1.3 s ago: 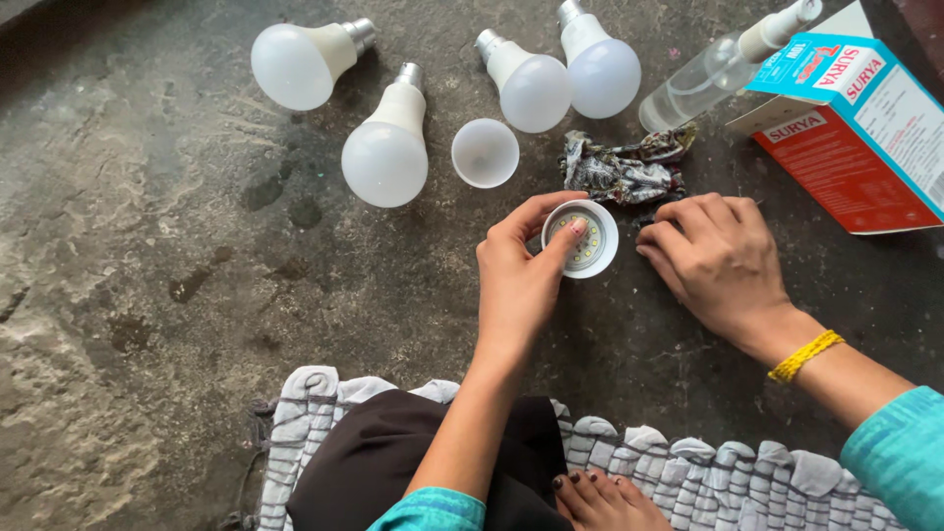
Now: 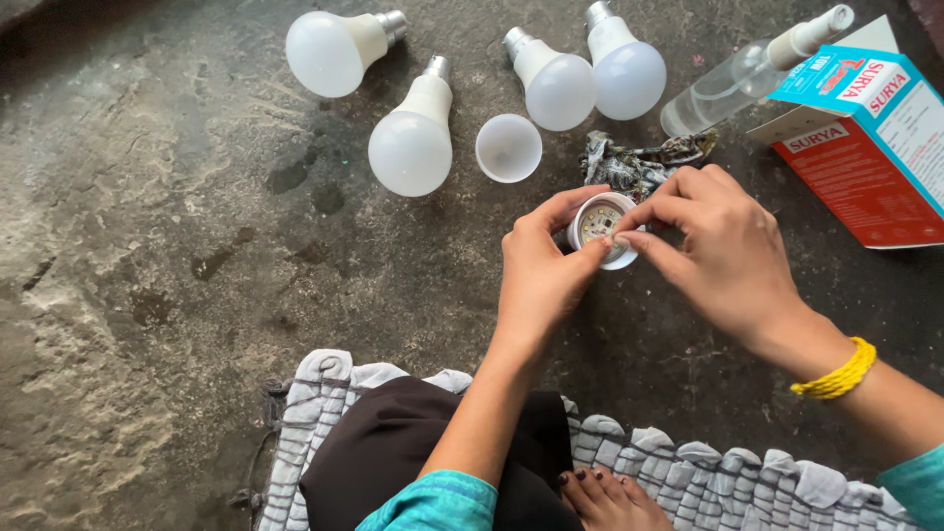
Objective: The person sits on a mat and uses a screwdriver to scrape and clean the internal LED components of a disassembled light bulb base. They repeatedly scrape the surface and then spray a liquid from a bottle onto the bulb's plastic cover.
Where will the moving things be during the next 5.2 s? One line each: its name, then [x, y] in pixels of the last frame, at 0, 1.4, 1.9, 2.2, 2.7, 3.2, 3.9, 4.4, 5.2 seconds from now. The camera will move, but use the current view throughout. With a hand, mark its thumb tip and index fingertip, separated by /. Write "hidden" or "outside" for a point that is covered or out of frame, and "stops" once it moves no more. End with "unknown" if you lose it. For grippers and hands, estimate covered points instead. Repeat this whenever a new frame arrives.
left hand: [604, 242]/[602, 191] [600, 239]/[600, 186] [601, 244]/[601, 189] [609, 238]/[605, 192] [601, 236]/[597, 190] [601, 233]/[593, 187] [598, 219]/[586, 189] [598, 219]/[586, 189] [649, 250]/[655, 230]
right hand: [627, 241]/[634, 227] [626, 232]/[631, 218] [632, 238]/[632, 222] [633, 226]/[631, 210] [662, 220]/[644, 200] [671, 257]/[615, 221] [653, 280]/[616, 225] [661, 246]/[644, 207] [651, 216]/[623, 210]

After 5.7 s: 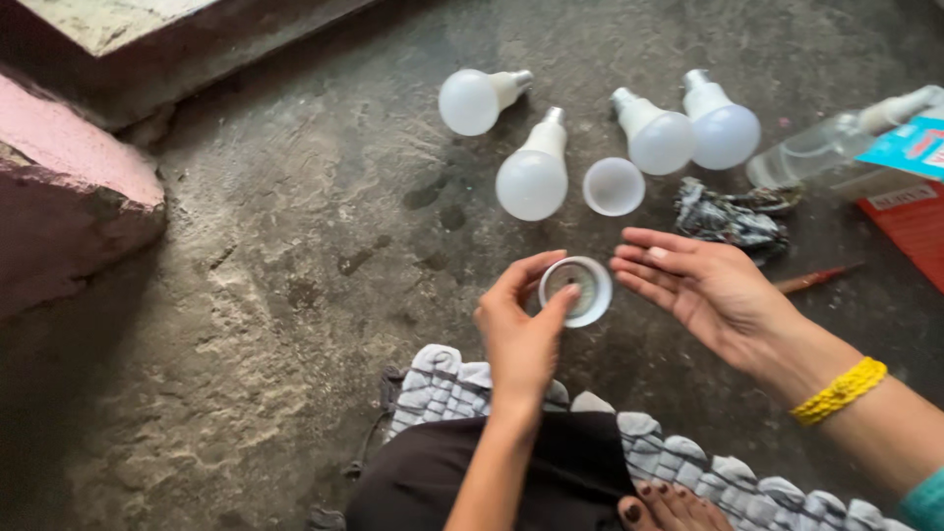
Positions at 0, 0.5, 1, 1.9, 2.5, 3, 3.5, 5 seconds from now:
open white LED bulb base: [575, 292] [601, 285] [594, 289] [602, 300] [612, 303] [617, 300] [623, 295] [668, 278]
left hand: [574, 285]/[561, 251] [599, 291]/[589, 246] [597, 277]/[585, 255] [604, 278]/[593, 270] [609, 286]/[604, 272] [613, 284]/[607, 265] [619, 279]/[616, 258] [672, 289]/[664, 236]
right hand: [656, 248]/[629, 240] [693, 246]/[684, 243] [702, 278]/[686, 275] [681, 274]/[669, 271] [639, 307]/[628, 286] [638, 300]/[637, 282] [644, 296]/[641, 278] [688, 283]/[688, 261]

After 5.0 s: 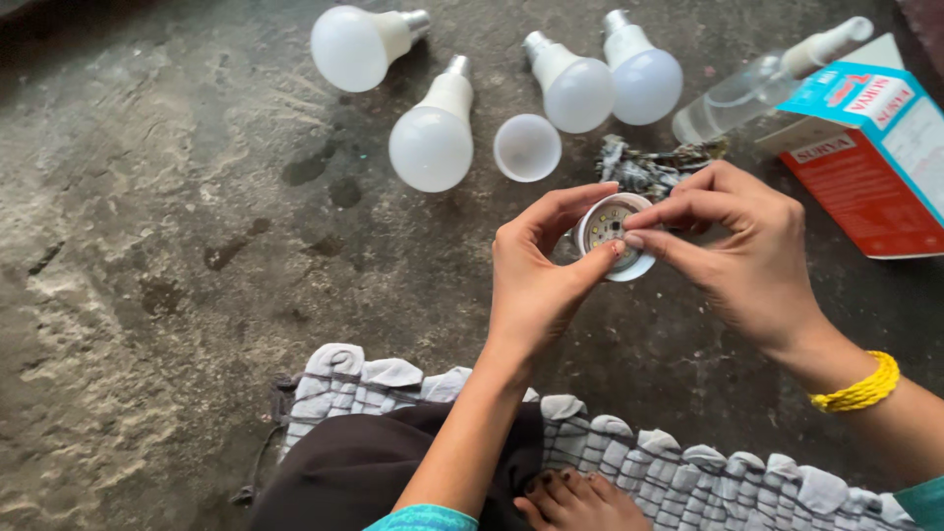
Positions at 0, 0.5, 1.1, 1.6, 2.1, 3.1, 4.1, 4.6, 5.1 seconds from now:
open white LED bulb base: [618, 236] [810, 227] outside outside outside [941, 375] outside outside [943, 371]
left hand: [623, 249]/[612, 188] [805, 230]/[815, 175] outside outside outside [932, 370]/outside outside outside outside
right hand: [640, 238]/[639, 214] [824, 229]/[842, 212] outside outside outside outside outside outside outside

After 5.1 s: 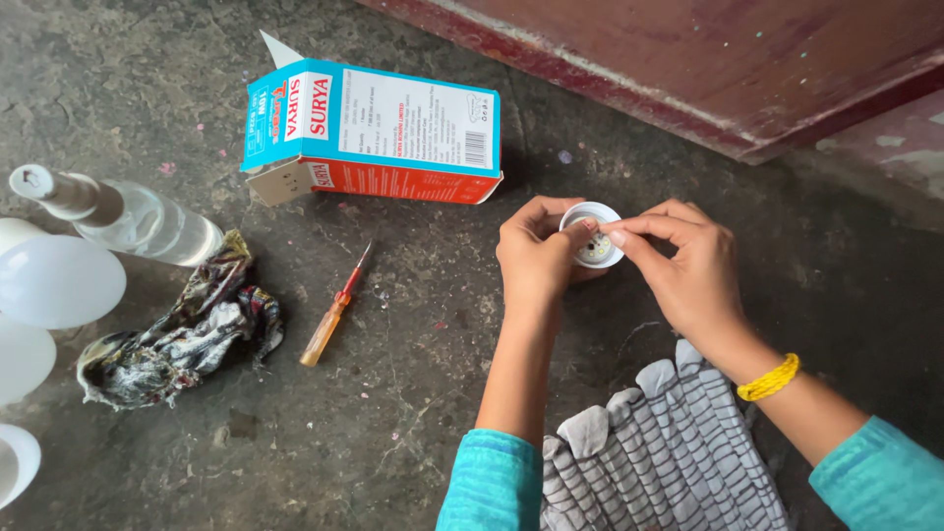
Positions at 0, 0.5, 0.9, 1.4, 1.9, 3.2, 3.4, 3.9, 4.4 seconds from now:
left hand: [588, 222]/[585, 208] [594, 225]/[589, 212] [592, 223]/[589, 209] [587, 230]/[588, 208] [587, 220]/[586, 193] [597, 224]/[600, 201] stops
right hand: [616, 234]/[614, 222] [611, 237]/[615, 225] [621, 242]/[618, 230] [624, 244]/[622, 226] [621, 254]/[606, 231] [622, 271]/[608, 240] [622, 271]/[610, 240] [624, 271]/[614, 236] [644, 255]/[617, 238]

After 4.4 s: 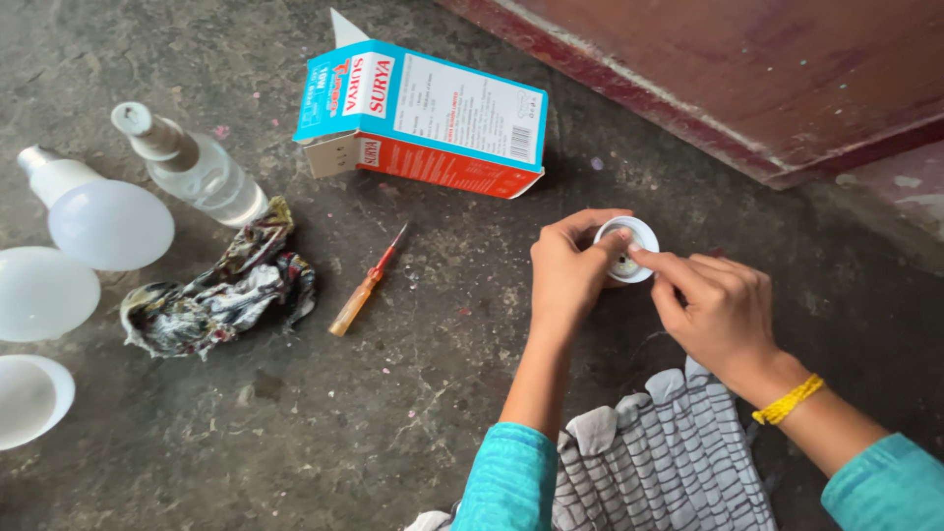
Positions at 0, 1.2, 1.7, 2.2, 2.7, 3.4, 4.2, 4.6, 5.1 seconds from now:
open white LED bulb base: [627, 249] [624, 254] [625, 248] [621, 244] [581, 238] [291, 310] [310, 365] [323, 354] [347, 339]
orange and red screwdriver: [369, 283] [369, 283] [369, 283] [369, 283] [369, 283] [398, 267] [431, 248] [539, 293] [491, 311]
left hand: [623, 231]/[626, 215] [617, 238]/[623, 219] [620, 234]/[620, 214] [613, 232]/[612, 212] [575, 225]/[574, 202] [291, 304]/[282, 253] [304, 367]/[291, 318] [322, 363]/[306, 312] [389, 382]/[339, 290]
right hand: [662, 270]/[637, 252] [635, 245]/[628, 230] [642, 236]/[630, 226] [633, 237]/[623, 221] [640, 213]/[601, 219] [379, 279]/[350, 247] [442, 273]/[452, 252] [445, 287]/[428, 260] [422, 327]/[429, 305]

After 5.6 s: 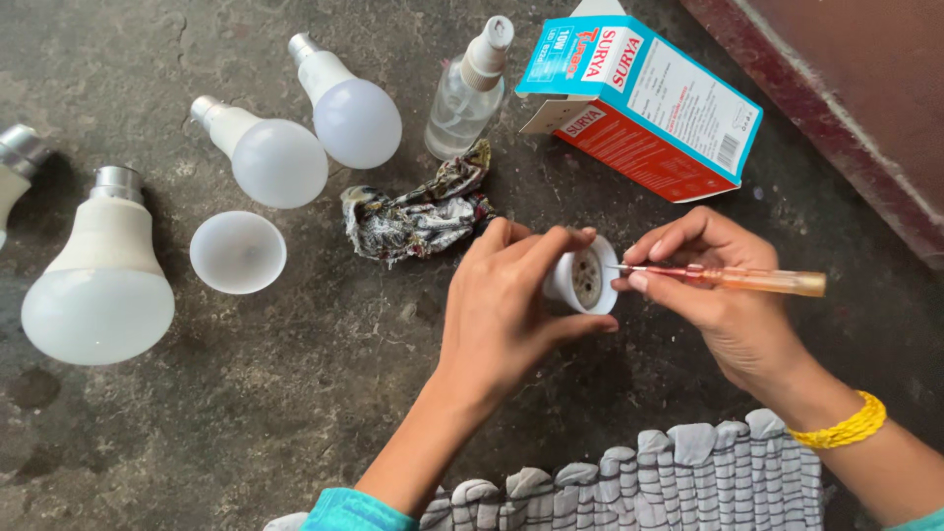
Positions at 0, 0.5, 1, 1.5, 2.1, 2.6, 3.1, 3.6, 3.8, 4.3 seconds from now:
orange and red screwdriver: [720, 276] [731, 267] [712, 272] [702, 273] [698, 264] [709, 279] [706, 273] [699, 267] [699, 270] [748, 256]
left hand: [605, 327]/[582, 238] [598, 326]/[583, 265] [597, 328]/[581, 234] [600, 326]/[568, 220] [599, 331]/[574, 236] [600, 326]/[575, 231] [601, 326]/[576, 230] [604, 330]/[581, 229] [603, 328]/[580, 227] [598, 333]/[575, 236]
right hand: [642, 277]/[662, 257] [649, 271]/[680, 257] [635, 274]/[661, 269] [629, 272]/[654, 276] [623, 266]/[656, 266] [639, 278]/[660, 278] [640, 279]/[659, 279] [629, 273]/[649, 270] [622, 266]/[648, 264] [657, 258]/[681, 251]

